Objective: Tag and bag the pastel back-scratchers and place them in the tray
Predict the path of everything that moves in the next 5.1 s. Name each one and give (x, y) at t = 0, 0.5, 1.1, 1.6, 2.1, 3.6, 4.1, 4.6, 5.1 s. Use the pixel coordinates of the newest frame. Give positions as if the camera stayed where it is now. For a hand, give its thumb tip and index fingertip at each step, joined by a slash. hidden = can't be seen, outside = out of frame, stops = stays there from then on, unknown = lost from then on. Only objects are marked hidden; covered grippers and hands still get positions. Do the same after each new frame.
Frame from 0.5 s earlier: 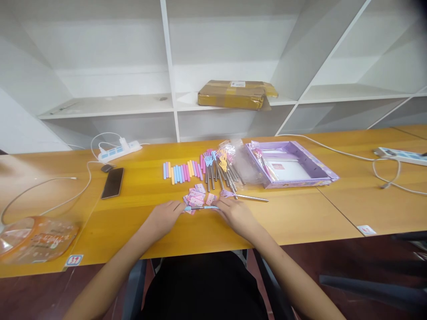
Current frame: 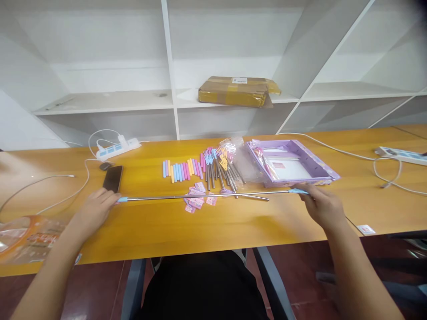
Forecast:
blue telescopic back-scratcher: (210, 196) (216, 199) (212, 192) (199, 207) (200, 209) (215, 189) (195, 183) (188, 175) (198, 173)
left hand: (116, 199)/(122, 201) (129, 208)/(128, 210) (158, 204)/(164, 200) (180, 213)/(187, 207) (180, 215)/(184, 214) (157, 201)/(151, 204) (185, 187)/(180, 191) (179, 185)/(179, 182) unknown
right hand: (298, 191)/(289, 187) (301, 197)/(294, 190) (261, 189)/(257, 186) (217, 208)/(212, 204) (220, 209)/(213, 205) (275, 183)/(270, 184) (216, 183)/(213, 182) (234, 167)/(241, 159) (207, 178)/(207, 176)

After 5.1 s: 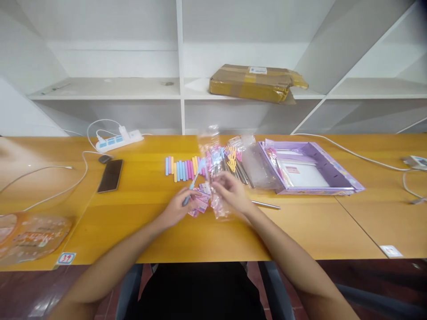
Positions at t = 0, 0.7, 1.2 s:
blue telescopic back-scratcher: (204, 175) (224, 174) (201, 194)
clear plastic sleeve bag: (215, 171) (171, 166) (139, 162)
right hand: (214, 182)/(213, 179) (220, 174)/(215, 173) (204, 196)/(199, 198)

